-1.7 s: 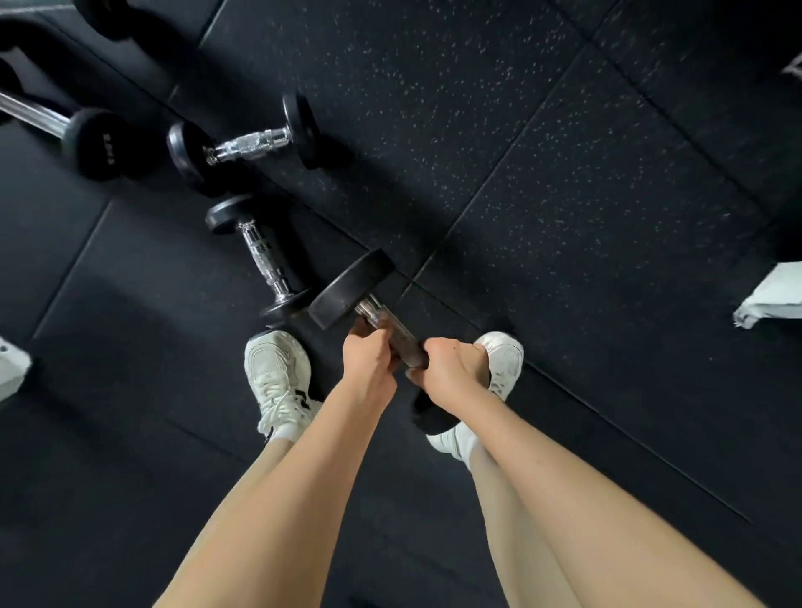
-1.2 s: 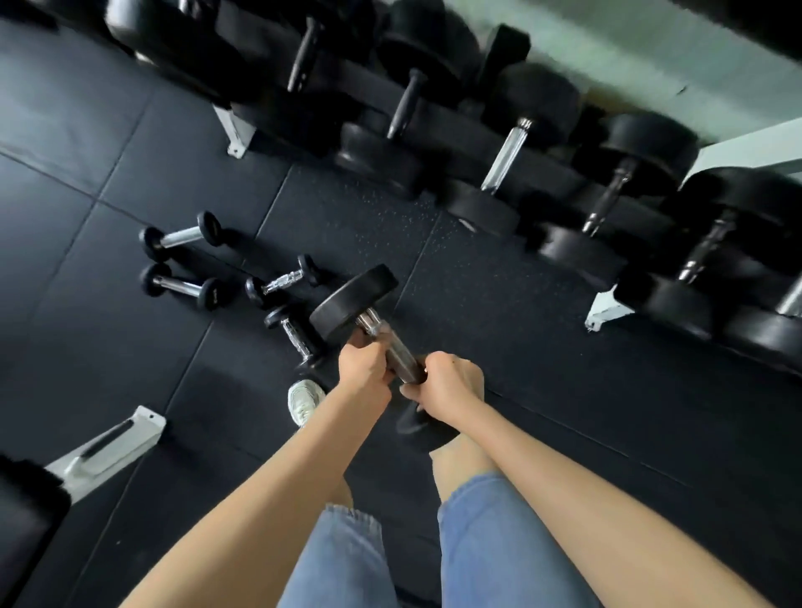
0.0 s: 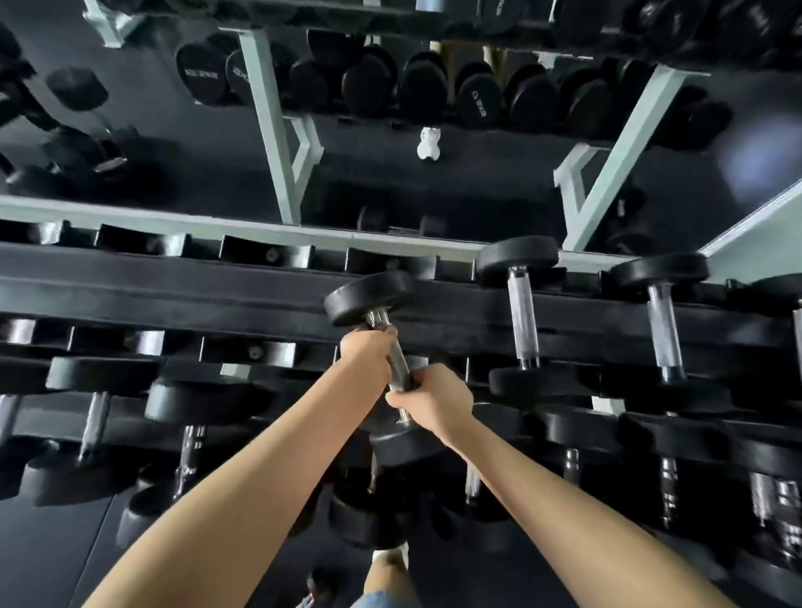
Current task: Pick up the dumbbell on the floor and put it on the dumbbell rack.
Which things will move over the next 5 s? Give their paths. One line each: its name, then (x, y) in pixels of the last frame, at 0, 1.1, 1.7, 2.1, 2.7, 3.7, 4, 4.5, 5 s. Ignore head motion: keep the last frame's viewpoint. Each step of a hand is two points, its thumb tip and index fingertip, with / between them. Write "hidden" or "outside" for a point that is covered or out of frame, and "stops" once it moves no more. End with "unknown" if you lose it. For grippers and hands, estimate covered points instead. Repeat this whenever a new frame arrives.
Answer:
medium black dumbbell with straight chrome handle: (393, 360) (377, 311) (375, 304) stops
left hand: (398, 331)/(389, 332) (388, 283)/(383, 285) (312, 558)/(326, 551) outside outside outside outside outside outside/(37, 605)
right hand: (389, 395)/(395, 397) (380, 325)/(393, 335) (397, 537)/(401, 533) outside outside outside outside outside outside

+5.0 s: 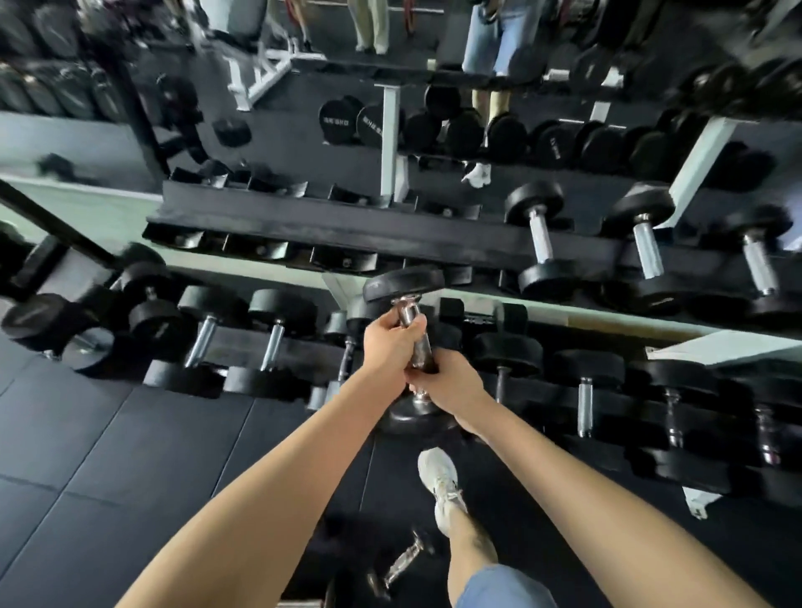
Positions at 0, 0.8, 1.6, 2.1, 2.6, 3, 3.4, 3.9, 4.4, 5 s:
small black dumbbell with contoured knurled handle: (416, 347) (444, 235) (447, 223) stops
small black dumbbell with contoured knurled handle: (402, 563) (402, 563) (402, 563) (402, 563) (402, 563) (402, 563) (401, 563) (407, 572) (368, 550) (309, 430)
left hand: (424, 321)/(424, 317) (457, 214)/(451, 219) (411, 227)/(402, 232) (311, 438)/(305, 442) (366, 566)/(366, 574) (392, 559)/(398, 569) (391, 557)/(403, 560) (397, 560)/(405, 568) (370, 534)/(365, 539) (321, 415)/(314, 417)
right hand: (401, 370)/(413, 384) (439, 237)/(440, 238) (435, 240)/(451, 235) (383, 431)/(401, 413) (398, 550)/(403, 525) (407, 552)/(404, 530) (412, 558)/(401, 545) (419, 570)/(419, 568) (382, 573)/(388, 565) (301, 477)/(311, 471)

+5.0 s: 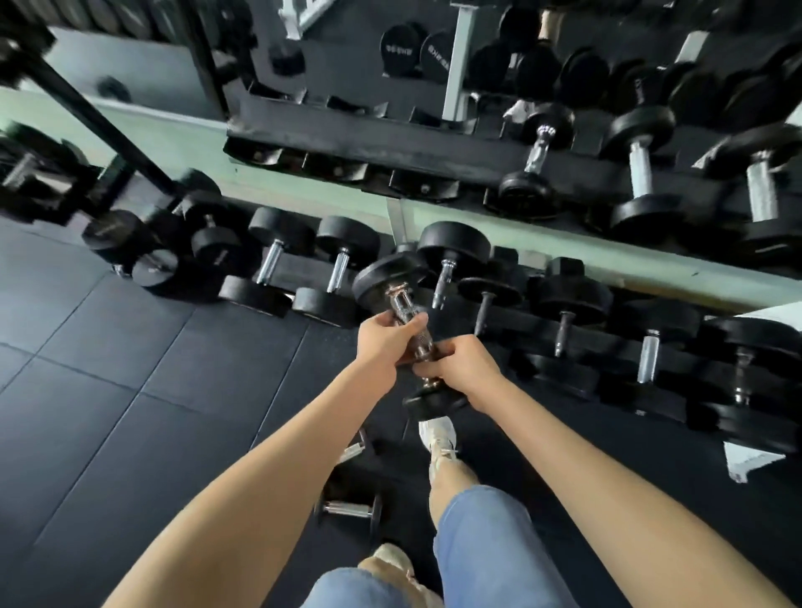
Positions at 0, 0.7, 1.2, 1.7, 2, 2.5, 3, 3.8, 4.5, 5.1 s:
small black dumbbell with contoured knurled handle: (414, 331) (422, 151) (435, 144) stops
small black dumbbell with straight chrome handle: (350, 453) (350, 453) (350, 453) (350, 453) (350, 453) (350, 453) (350, 453) (343, 456) (317, 419) (276, 259)
left hand: (427, 317)/(420, 320) (435, 142)/(431, 137) (445, 132)/(444, 133) (424, 127)/(413, 131) (373, 178)/(369, 181) (315, 408)/(315, 412) (322, 472)/(325, 478) (336, 448)/(343, 451) (317, 412)/(310, 412) (282, 247)/(280, 246)
right hand: (409, 370)/(415, 368) (412, 164)/(413, 172) (422, 154)/(424, 163) (429, 146)/(441, 153) (413, 178)/(427, 176) (357, 405)/(362, 393) (359, 454)/(362, 442) (353, 455)/(353, 447) (332, 432)/(337, 424) (279, 288)/(291, 286)

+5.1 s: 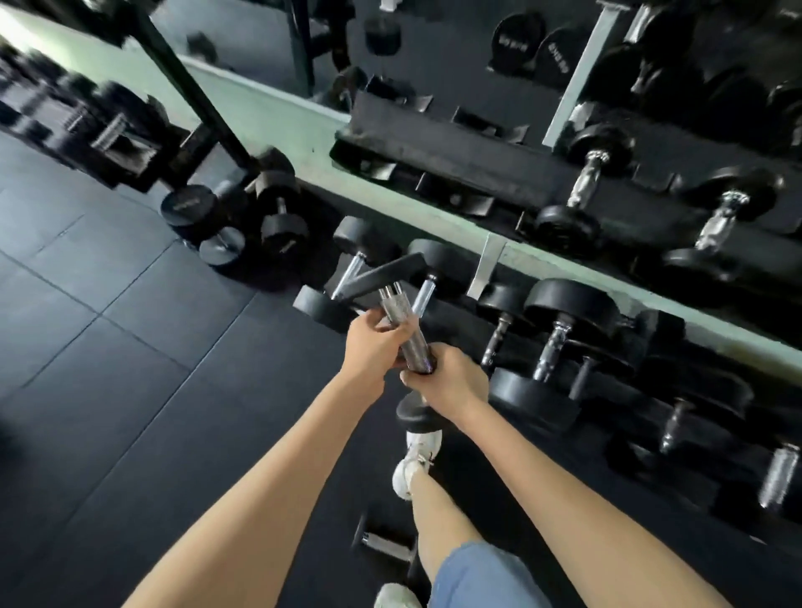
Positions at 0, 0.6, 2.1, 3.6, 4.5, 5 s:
small black dumbbell with straight chrome handle: (406, 335) (466, 147) stops
small black dumbbell with straight chrome handle: (388, 547) (388, 547) (388, 547) (384, 542) (371, 525) (368, 261)
left hand: (417, 322)/(412, 319) (481, 136)/(476, 132) (467, 229)/(470, 229) (399, 550)/(407, 542) (402, 524)/(413, 519) (391, 247)/(398, 241)
right hand: (402, 369)/(411, 361) (450, 173)/(457, 185) (444, 380)/(464, 396) (380, 529)/(377, 532) (346, 518)/(337, 538) (347, 279)/(344, 284)

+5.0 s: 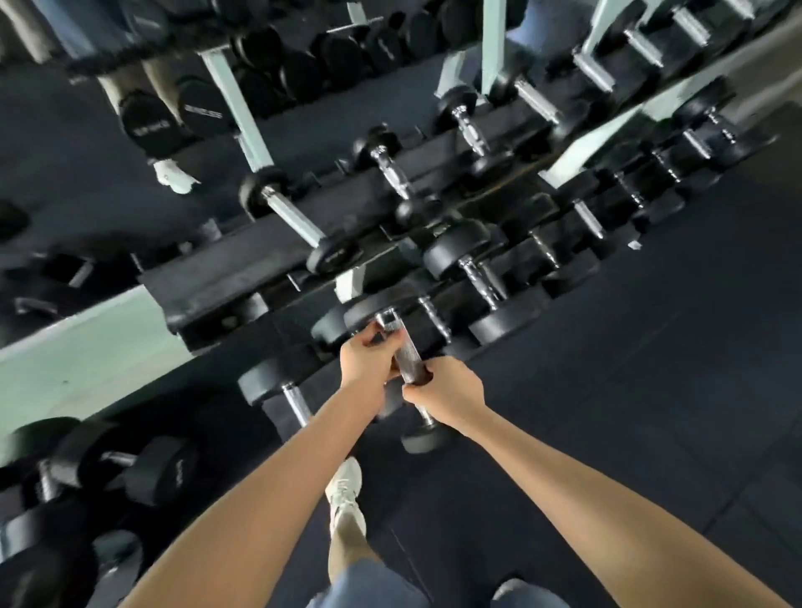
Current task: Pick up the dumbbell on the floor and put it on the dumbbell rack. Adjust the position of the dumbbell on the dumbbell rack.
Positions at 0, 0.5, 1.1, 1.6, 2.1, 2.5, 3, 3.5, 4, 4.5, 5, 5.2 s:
small black dumbbell with straight chrome handle: (406, 361) (197, 270) (188, 261) (189, 266) (190, 272) (190, 272) (190, 272) (190, 272) (190, 272) hidden hidden hidden
left hand: (406, 333)/(400, 325) (198, 255)/(191, 251) (187, 244)/(181, 244) (187, 243)/(187, 249) (255, 207)/(257, 218) (294, 202)/(293, 211) (301, 198)/(295, 210) (297, 206)/(288, 212) (404, 177)/(400, 183) (470, 111)/(464, 122) (468, 122)/(455, 129) (466, 123)/(460, 129)
right hand: (407, 390)/(420, 393) (209, 296)/(219, 301) (192, 278)/(204, 284) (178, 283)/(202, 288) (293, 216)/(309, 219) (295, 220)/(310, 230) (301, 221)/(312, 233) (375, 196)/(377, 199) (511, 193)/(508, 202) (516, 129)/(514, 136) (474, 149)/(480, 160) (472, 152)/(477, 162)

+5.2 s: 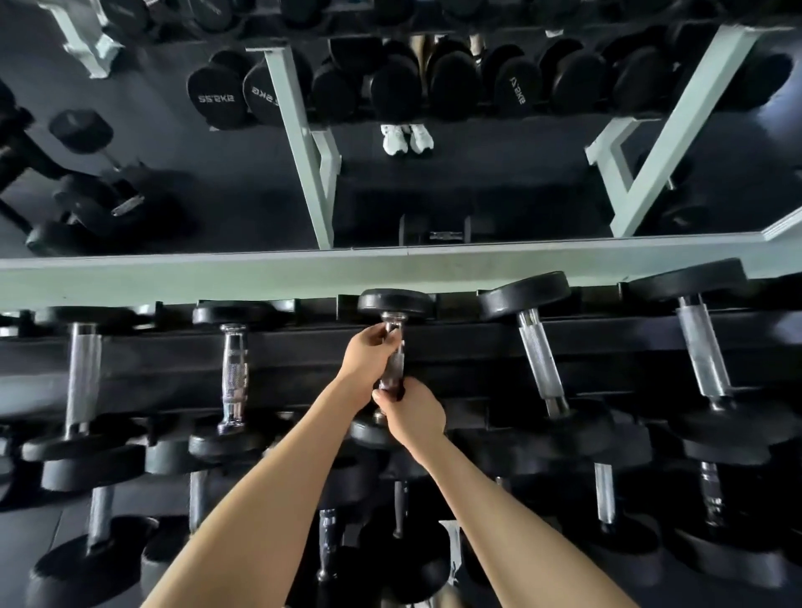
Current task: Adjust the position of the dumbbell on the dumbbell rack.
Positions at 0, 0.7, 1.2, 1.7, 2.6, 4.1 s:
medium black dumbbell with straight chrome handle: (704, 351) (704, 351) (704, 351) (704, 351) (704, 351) (727, 368)
left hand: (400, 334)/(399, 330) (391, 332)/(383, 328) (492, 344)/(481, 342) (549, 337)/(540, 339) (548, 325)/(529, 324) (727, 345)/(685, 334)
right hand: (376, 387)/(390, 393) (375, 386)/(388, 395) (542, 368)/(557, 365) (539, 373)/(537, 381) (627, 359)/(632, 346) (746, 398)/(726, 398)

